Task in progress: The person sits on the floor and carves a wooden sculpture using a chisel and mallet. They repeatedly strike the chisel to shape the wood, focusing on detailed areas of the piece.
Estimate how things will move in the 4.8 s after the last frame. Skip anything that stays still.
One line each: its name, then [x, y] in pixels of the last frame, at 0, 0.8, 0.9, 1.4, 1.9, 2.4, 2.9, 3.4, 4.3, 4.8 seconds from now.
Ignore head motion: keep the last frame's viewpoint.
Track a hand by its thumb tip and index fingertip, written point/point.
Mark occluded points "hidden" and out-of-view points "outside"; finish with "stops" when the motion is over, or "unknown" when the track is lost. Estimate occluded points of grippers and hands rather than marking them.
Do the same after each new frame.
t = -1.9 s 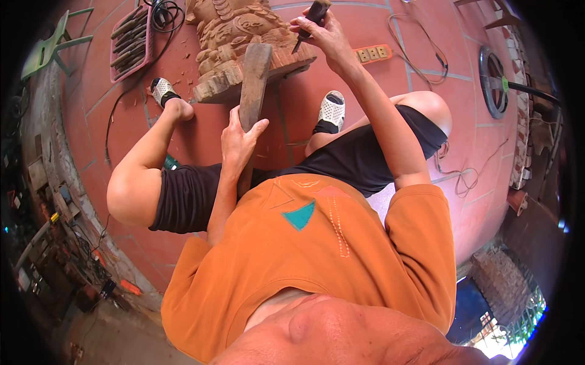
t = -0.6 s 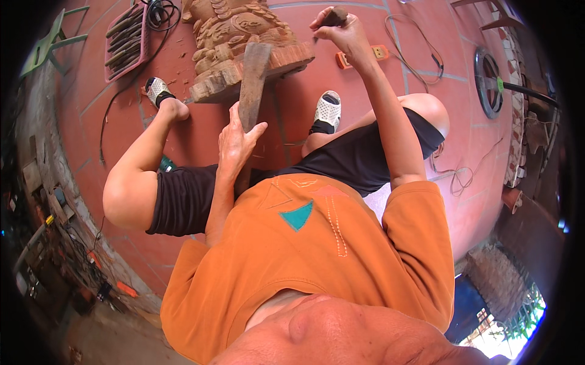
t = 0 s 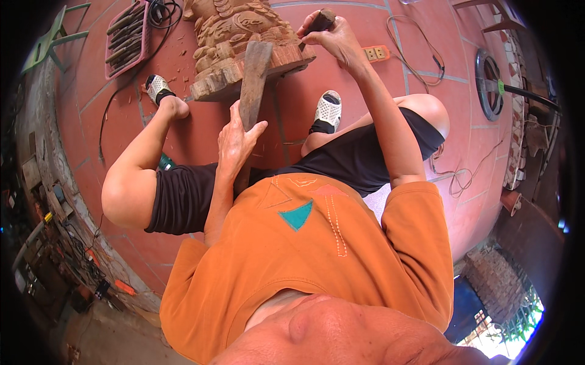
long flat wooden mallet: [251, 99] [251, 101] [251, 99] [250, 100] [248, 98] [245, 94] [242, 91] [247, 78] [189, 92] [236, 88]
dark-handled chisel: [316, 27] [306, 30] [299, 32] [308, 24] [294, 25] [283, 29] [277, 30] [272, 38] [266, 39] [283, 24]
left hand: [264, 122]/[239, 100] [264, 125]/[240, 103] [265, 123]/[240, 100] [263, 124]/[239, 100] [262, 122]/[242, 100] [263, 118]/[241, 95] [262, 113]/[241, 92] [266, 100]/[241, 81] [232, 101]/[210, 88] [262, 105]/[242, 87]
right hand: [303, 37]/[302, 27] [294, 40]/[294, 31] [287, 44]/[287, 35] [295, 32]/[297, 21] [283, 38]/[283, 27] [275, 44]/[271, 30] [275, 42]/[264, 26] [274, 46]/[256, 24] [276, 52]/[259, 29] [278, 39]/[271, 20]

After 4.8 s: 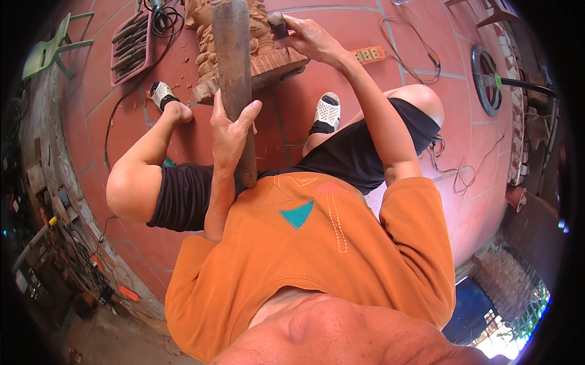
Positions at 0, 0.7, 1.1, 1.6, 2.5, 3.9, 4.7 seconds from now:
long flat wooden mallet: [236, 88] [231, 87] [210, 87] [231, 87] [235, 87] [233, 87] [227, 87]
dark-handled chisel: [279, 28] [270, 40] [271, 42] [284, 30] [282, 38] [295, 25] [279, 45]
left hand: [260, 102]/[241, 87] [261, 103]/[240, 87] [249, 103]/[226, 89] [252, 101]/[240, 93] [256, 103]/[241, 92] [255, 101]/[241, 91] [259, 106]/[237, 92]
right hand: [275, 42]/[268, 24] [274, 53]/[261, 31] [275, 53]/[263, 33] [281, 43]/[275, 30] [284, 50]/[274, 37] [292, 38]/[284, 25] [282, 58]/[270, 37]

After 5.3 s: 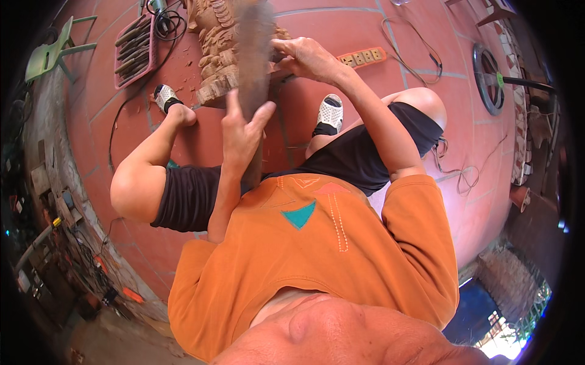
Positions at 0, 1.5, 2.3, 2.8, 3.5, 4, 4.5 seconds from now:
long flat wooden mallet: [253, 84] [220, 13] [262, 0] outside [303, 18] [310, 20] [310, 21]
dark-handled chisel: [276, 55] [326, 36] [312, 37] stops
left hand: [267, 103]/[250, 93] [235, 39]/outside [259, 27]/outside [285, 25]/outside [289, 34]/[297, 0] [298, 33]/outside [295, 36]/outside
right hand: [278, 63]/[268, 46] [318, 33]/[326, 28] [304, 36]/[312, 28] [302, 37]/[311, 29] [300, 37]/[307, 32] [301, 36]/[309, 30] [304, 36]/[311, 29]

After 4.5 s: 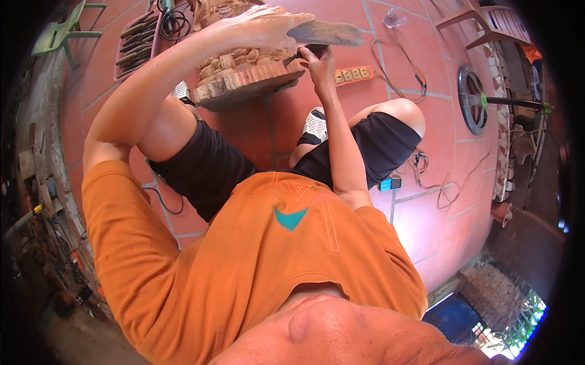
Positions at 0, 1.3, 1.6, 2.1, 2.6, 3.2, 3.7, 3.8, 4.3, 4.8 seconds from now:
long flat wooden mallet: [307, 33] [341, 13] [318, 28] [311, 11] [316, 15] [313, 18] [318, 20] [302, 34] [304, 34] [302, 28]
left hand: [292, 45]/[311, 13] [323, 28]/outside [303, 37]/[319, 9] [293, 24]/outside [300, 28]/outside [295, 29]/outside [301, 37]/[315, 4] [288, 47]/[304, 16] [294, 42]/[308, 13] [288, 44]/[306, 10]

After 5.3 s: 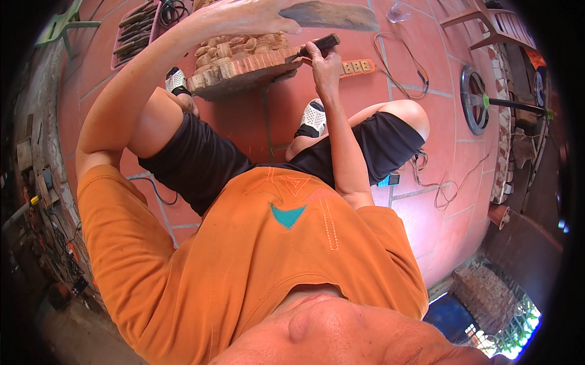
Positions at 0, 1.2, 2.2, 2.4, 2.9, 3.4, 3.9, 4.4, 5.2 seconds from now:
long flat wooden mallet: [306, 14] [309, 12] [321, 15] [320, 17] [310, 33] [303, 16] [306, 30] [304, 31] [300, 15]
left hand: [288, 28]/outside [292, 24]/outside [304, 27]/outside [302, 35]/[323, 2] [297, 38]/[318, 11] [284, 31]/outside [291, 39]/[311, 11] [292, 40]/[311, 11] [284, 32]/outside

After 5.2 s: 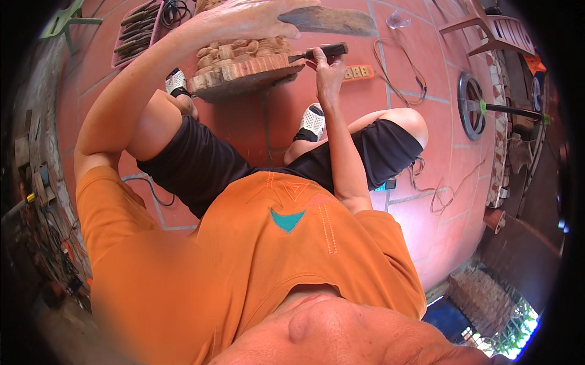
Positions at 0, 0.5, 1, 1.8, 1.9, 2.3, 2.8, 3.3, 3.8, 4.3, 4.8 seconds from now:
long flat wooden mallet: [305, 19] [308, 21] [329, 16] [320, 27] [318, 21] [319, 16] [310, 16] [311, 19] [313, 21] [329, 19] [338, 13]
left hand: [289, 35]/[311, 1] [292, 35]/[314, 3] [317, 31]/outside [307, 37]/[324, 10] [306, 31]/[324, 4] [305, 27]/outside [294, 27]/outside [301, 32]/[316, 3] [302, 33]/[317, 5] [312, 31]/[329, 5] [318, 27]/[337, 2]

